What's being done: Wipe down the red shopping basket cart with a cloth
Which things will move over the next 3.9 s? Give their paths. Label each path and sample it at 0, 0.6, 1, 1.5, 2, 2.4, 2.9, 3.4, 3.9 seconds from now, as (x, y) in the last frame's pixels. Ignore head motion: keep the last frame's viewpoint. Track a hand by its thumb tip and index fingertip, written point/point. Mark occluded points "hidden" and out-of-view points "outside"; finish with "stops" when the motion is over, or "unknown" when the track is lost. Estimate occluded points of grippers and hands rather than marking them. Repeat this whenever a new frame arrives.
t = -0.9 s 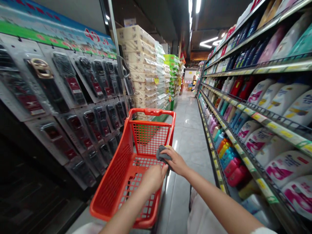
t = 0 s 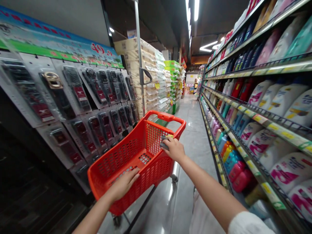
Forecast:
red shopping basket cart: (138, 162) (134, 169) (132, 164) (135, 163) (142, 160) (144, 159) (146, 161) (146, 157) (145, 156)
gray and yellow cleaning cloth: (166, 142) (180, 133) (181, 122) (185, 122) (191, 133) (178, 136) (178, 138) (177, 161) (174, 155)
left hand: (140, 175)/(143, 176) (145, 175)/(142, 182) (154, 164)/(153, 171) (156, 161)/(155, 168) (163, 158)/(162, 165) (162, 158)/(161, 165) (162, 158)/(160, 166) (165, 151)/(164, 162) (163, 149)/(163, 158)
right hand: (164, 146)/(164, 142) (180, 135)/(179, 131) (181, 127)/(181, 124) (179, 124)/(180, 123) (189, 131)/(194, 127) (180, 144)/(175, 136) (180, 146)/(175, 137) (176, 157)/(179, 151) (175, 151)/(179, 146)

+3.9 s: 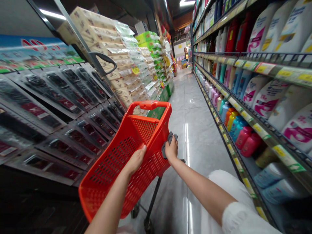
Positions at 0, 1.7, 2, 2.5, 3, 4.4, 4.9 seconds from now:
red shopping basket cart: (129, 159) (134, 153) (132, 156) (131, 158) hidden (133, 157) (132, 158)
gray and yellow cleaning cloth: (168, 144) (173, 157) (168, 139) (161, 127) (153, 146) (157, 145) (155, 151)
left hand: (148, 146)/(154, 153) (153, 139)/(157, 149) (152, 141)/(157, 152) (149, 142)/(157, 149) unknown
right hand: (168, 140)/(172, 133) (173, 154)/(172, 151) (169, 137)/(171, 130) (160, 136)/(156, 130) (156, 152)/(148, 147) (161, 148)/(155, 145) (158, 154)/(152, 151)

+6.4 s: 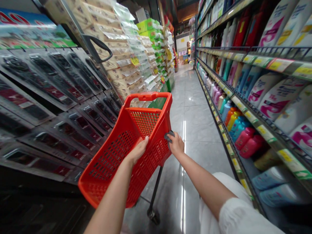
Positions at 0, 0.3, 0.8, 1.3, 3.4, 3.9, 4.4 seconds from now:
red shopping basket cart: (130, 151) (131, 151) (131, 151) (131, 151) (135, 151) (135, 147) (137, 144)
gray and yellow cleaning cloth: (169, 137) (168, 143) (161, 142) (163, 134) (173, 152) (172, 146) (170, 140)
left hand: (150, 137)/(158, 140) (147, 135)/(158, 140) (147, 135)/(158, 139) (146, 136)/(157, 140) (154, 137)/(159, 138) (155, 136)/(160, 136) (157, 132)/(161, 132)
right hand: (170, 139)/(167, 134) (165, 140)/(163, 136) (163, 145)/(159, 141) (162, 127)/(162, 123) (172, 147)/(174, 143) unknown

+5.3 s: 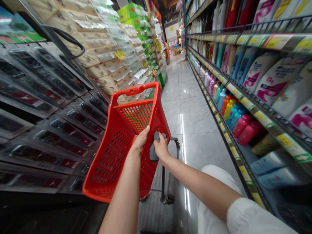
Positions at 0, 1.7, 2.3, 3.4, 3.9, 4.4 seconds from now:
red shopping basket cart: (129, 144) (127, 146) (124, 153) (124, 156) (122, 156) (124, 151)
gray and yellow cleaning cloth: (156, 147) (163, 134) (163, 118) (164, 113) (173, 146) (158, 168)
left hand: (151, 125)/(156, 127) (151, 128)/(156, 128) (147, 136)/(153, 135) (145, 139)/(151, 138) (145, 140)/(151, 139) (146, 136)/(152, 136)
right hand: (155, 143)/(157, 134) (160, 138)/(164, 127) (163, 126)/(159, 118) (163, 120)/(163, 106) (171, 143)/(170, 135) (159, 162)/(162, 153)

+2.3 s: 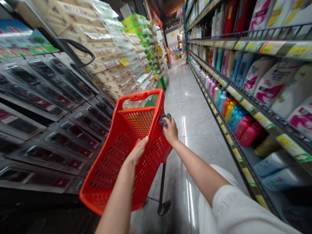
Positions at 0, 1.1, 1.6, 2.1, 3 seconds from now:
red shopping basket cart: (129, 153) (129, 156) (127, 155) (128, 151) (125, 160)
gray and yellow cleaning cloth: (165, 120) (166, 115) (175, 147) (161, 170) (156, 122)
right hand: (165, 127)/(161, 120) (165, 122)/(165, 109) (173, 144)/(172, 137) (162, 164)/(164, 155) (156, 127)/(149, 125)

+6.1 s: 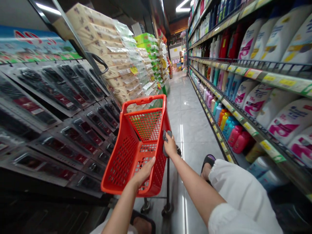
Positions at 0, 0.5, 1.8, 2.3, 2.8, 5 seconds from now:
red shopping basket cart: (138, 148) hidden (138, 142) (137, 141) (136, 141) (138, 145)
gray and yellow cleaning cloth: (167, 142) (170, 140) (162, 155) (161, 156) (163, 166) (155, 151)
right hand: (165, 142)/(164, 132) (169, 141)/(169, 133) (159, 156)/(160, 144) (159, 159)/(159, 145) (162, 174)/(160, 159) (161, 157)/(151, 156)

